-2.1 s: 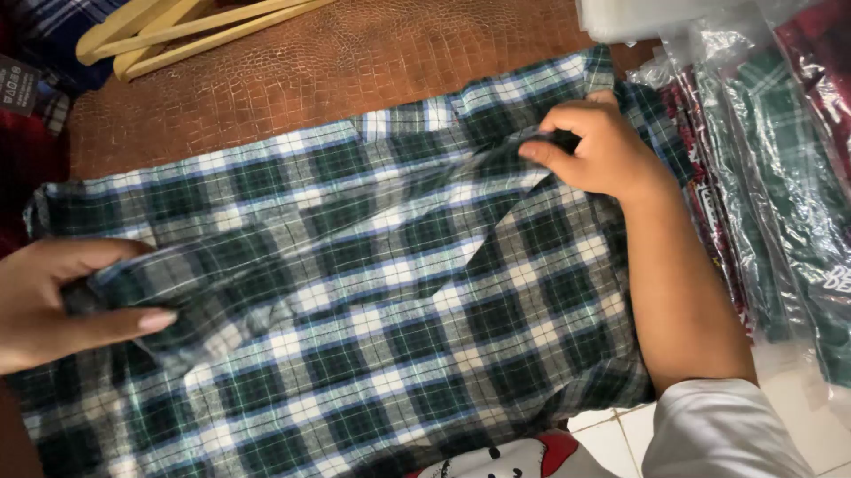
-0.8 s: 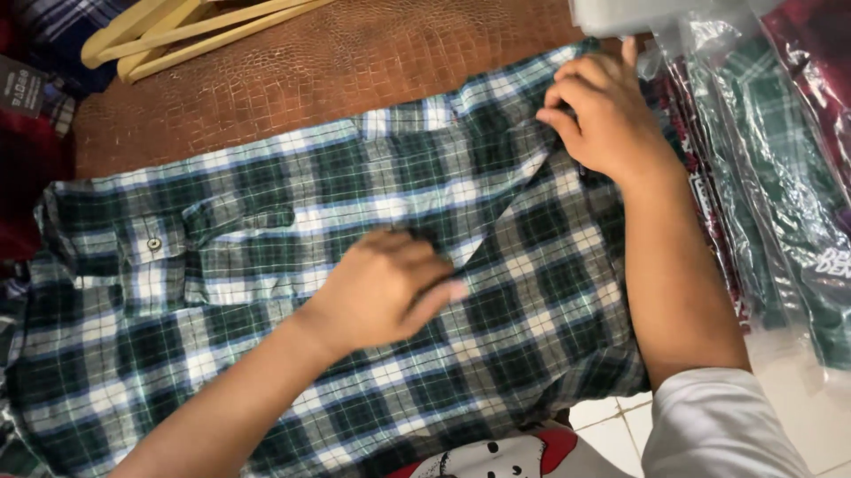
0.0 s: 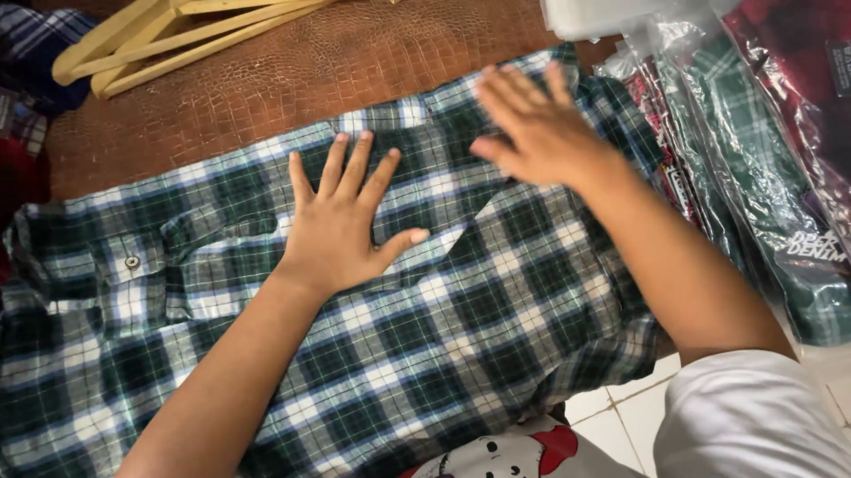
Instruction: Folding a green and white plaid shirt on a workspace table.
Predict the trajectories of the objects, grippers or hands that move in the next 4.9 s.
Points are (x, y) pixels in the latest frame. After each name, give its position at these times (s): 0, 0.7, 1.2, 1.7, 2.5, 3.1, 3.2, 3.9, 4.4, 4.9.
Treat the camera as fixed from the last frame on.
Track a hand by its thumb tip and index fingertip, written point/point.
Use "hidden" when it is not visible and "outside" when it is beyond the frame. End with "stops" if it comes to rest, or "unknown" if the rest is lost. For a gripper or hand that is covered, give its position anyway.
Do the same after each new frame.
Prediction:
green and white plaid shirt: (352, 285) (357, 268) (366, 256) (372, 258) (376, 244) (389, 249) (389, 251) (380, 260) (368, 265) (381, 260)
left hand: (425, 232)/(391, 152) (536, 163)/(521, 115) (537, 128)/(527, 101) (531, 110)/(520, 101) (510, 141)/(506, 104) (477, 120)/(448, 124) (484, 119)/(433, 133) (274, 203)/(229, 224) (164, 251)/(145, 248) (394, 214)/(396, 179)
right hand: (475, 138)/(477, 80) (579, 114)/(557, 90) (580, 117)/(563, 104) (566, 94)/(578, 112) (564, 97)/(567, 96) (550, 127)/(542, 111) (550, 126)/(541, 112) (518, 123)/(548, 110) (510, 134)/(545, 109) (537, 93)/(540, 81)

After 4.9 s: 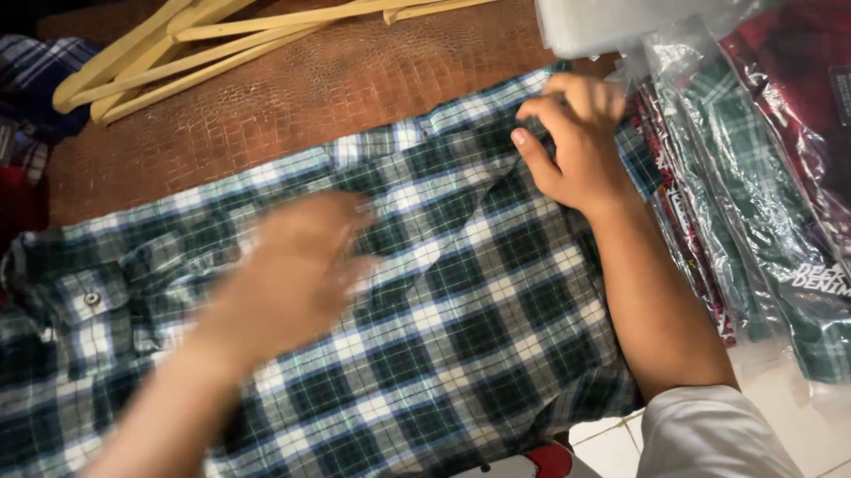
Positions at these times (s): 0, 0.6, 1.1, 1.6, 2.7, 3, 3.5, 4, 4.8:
green and white plaid shirt: (359, 299) (362, 283) (351, 290) (342, 312) (349, 329) (355, 341) (355, 336) (357, 338) (365, 339)
left hand: (369, 255)/(373, 218) (488, 291)/(492, 223) (397, 215)/(356, 161) (425, 237)/(381, 176) (340, 257)/(317, 205) (327, 269)/(304, 213) (121, 300)/(71, 260) (71, 310)/(37, 298) (267, 281)/(240, 236)
right hand: (517, 129)/(521, 116) (497, 130)/(494, 88) (498, 121)/(517, 83) (393, 147)/(389, 110) (480, 116)/(496, 79) (314, 254)/(299, 197) (324, 280)/(309, 214) (323, 277)/(308, 213) (339, 268)/(314, 209)

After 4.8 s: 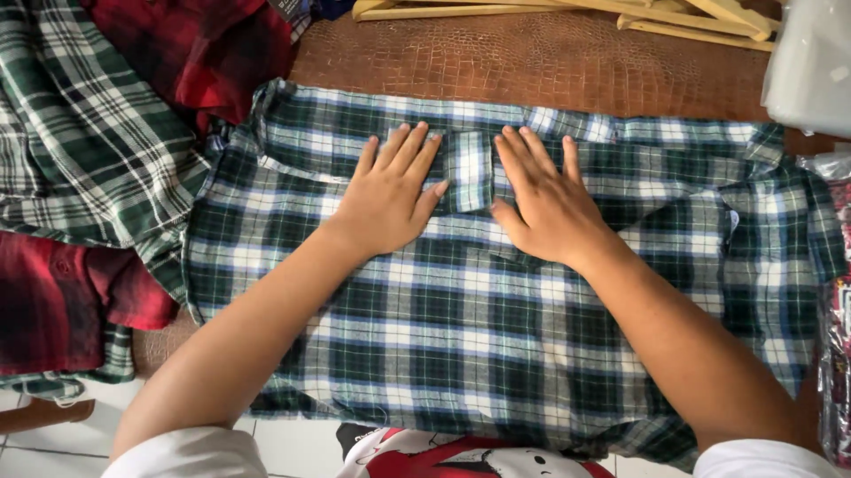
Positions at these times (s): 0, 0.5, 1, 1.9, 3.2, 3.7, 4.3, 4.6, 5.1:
green and white plaid shirt: (492, 272) (492, 272) (493, 272) (471, 267) (487, 236) stops
left hand: (442, 184)/(436, 137) (439, 189)/(434, 138) (326, 121)/(278, 79) (452, 210)/(432, 146) (526, 319)/(526, 252) (525, 322)/(525, 254) (516, 314)/(523, 252) (381, 287)/(352, 235) (267, 348)/(271, 320)
right hand: (497, 202)/(500, 141) (432, 198)/(431, 140) (427, 203)/(430, 148) (452, 211)/(464, 148) (686, 250)/(726, 190) (730, 258)/(777, 216) (580, 321)/(594, 265) (576, 325)/(593, 271) (626, 371)/(626, 322)

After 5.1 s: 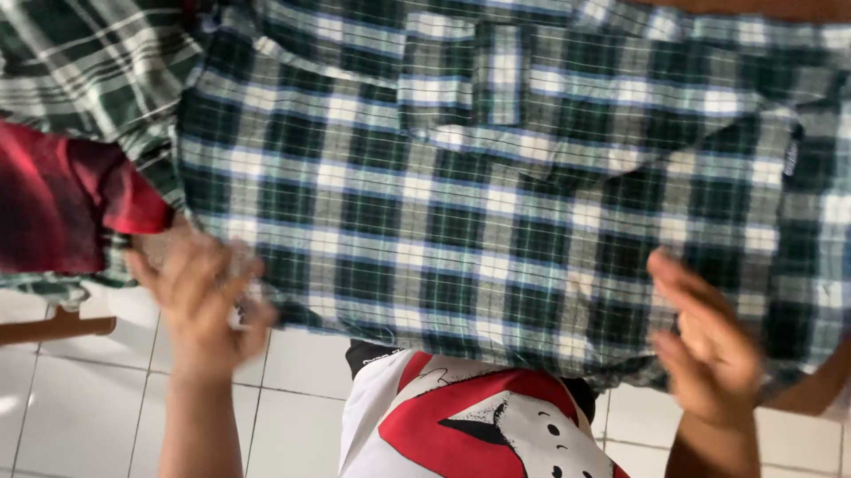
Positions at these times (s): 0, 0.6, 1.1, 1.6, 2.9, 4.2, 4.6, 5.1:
green and white plaid shirt: (499, 193) (483, 191) (481, 186) (502, 141) (515, 157) (530, 140) (514, 147) (514, 150)
left hand: (259, 290)/(262, 261) (256, 316)/(260, 320) (214, 278)/(214, 268) (252, 133)/(233, 115) (618, 237)/(647, 202) (514, 196)/(457, 199) (363, 162)/(314, 129) (356, 121)/(333, 92)
right hand: (652, 339)/(663, 288) (664, 404)/(656, 387) outside outside (732, 399)/(756, 414) (689, 211)/(701, 194) (693, 195)/(706, 173) (695, 266)/(690, 224)

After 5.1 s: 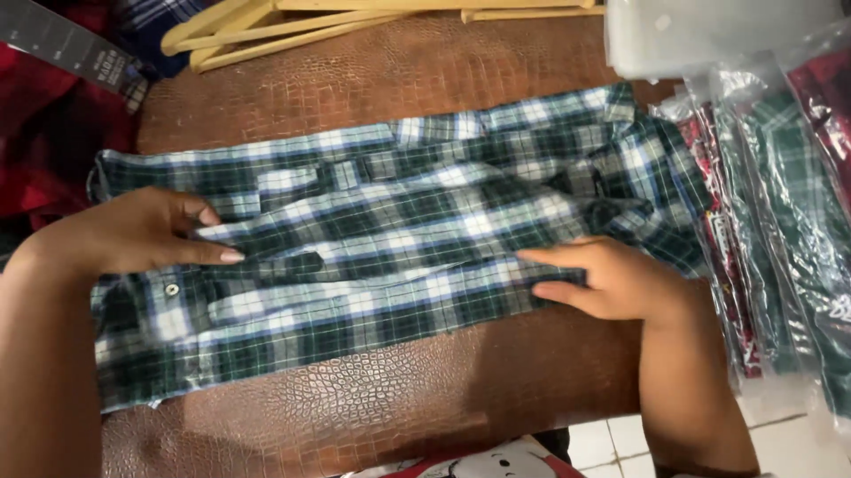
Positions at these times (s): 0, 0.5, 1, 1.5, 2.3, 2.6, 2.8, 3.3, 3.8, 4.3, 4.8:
green and white plaid shirt: (392, 239) (391, 233) (397, 236) (382, 242) (379, 243) (381, 239) (381, 239) (395, 232) (421, 215) (428, 204) (427, 213)
left hand: (234, 261)/(210, 241) (322, 195)/(277, 212) (277, 245)/(231, 207) (299, 287)/(259, 229) (397, 239)/(363, 176) (397, 236)/(364, 172) (400, 233)/(375, 174) (528, 172)/(524, 157) (564, 228)/(566, 192) (569, 234)/(587, 209) (572, 237)/(574, 214)
right hand: (544, 295)/(533, 262) (610, 227)/(595, 209) (593, 232)/(595, 226) (504, 280)/(488, 233) (414, 229)/(409, 173) (518, 199)/(520, 147) (572, 184)/(582, 139) (641, 213)/(638, 196) (670, 232)/(659, 213) (617, 258)/(623, 230) (647, 242)/(644, 230)

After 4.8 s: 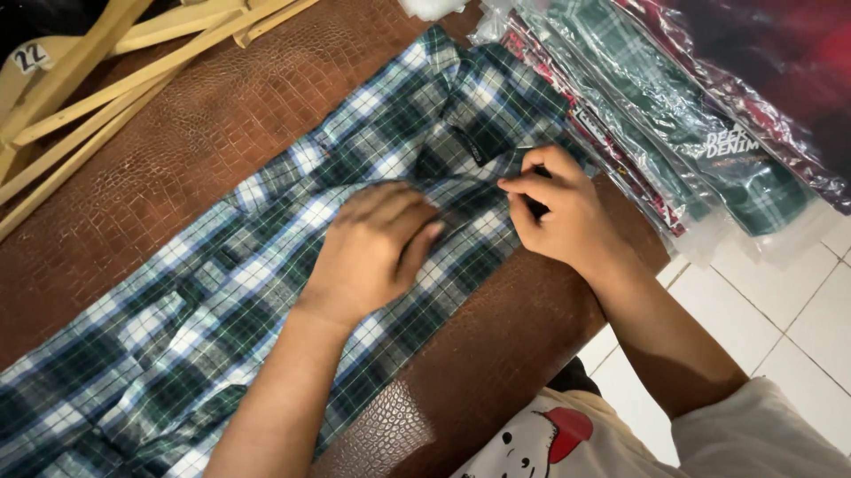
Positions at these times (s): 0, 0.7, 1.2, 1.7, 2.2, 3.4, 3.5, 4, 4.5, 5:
green and white plaid shirt: (293, 285) (295, 287) (277, 293) (283, 303) (261, 341) (211, 403) (219, 389) (227, 379) (226, 377) (205, 402)
left hand: (439, 233)/(430, 209) (430, 241)/(419, 177) (480, 284)/(472, 229) (409, 409)/(394, 337) outside outside outside/(82, 476) outside outside outside
right hand: (512, 193)/(503, 184) (425, 242)/(406, 179) (474, 208)/(457, 156) (473, 199)/(460, 149) (408, 218)/(382, 180) outside/(73, 469) (147, 477)/(75, 468) outside/(94, 442) outside/(83, 451) (154, 469)/(176, 430)

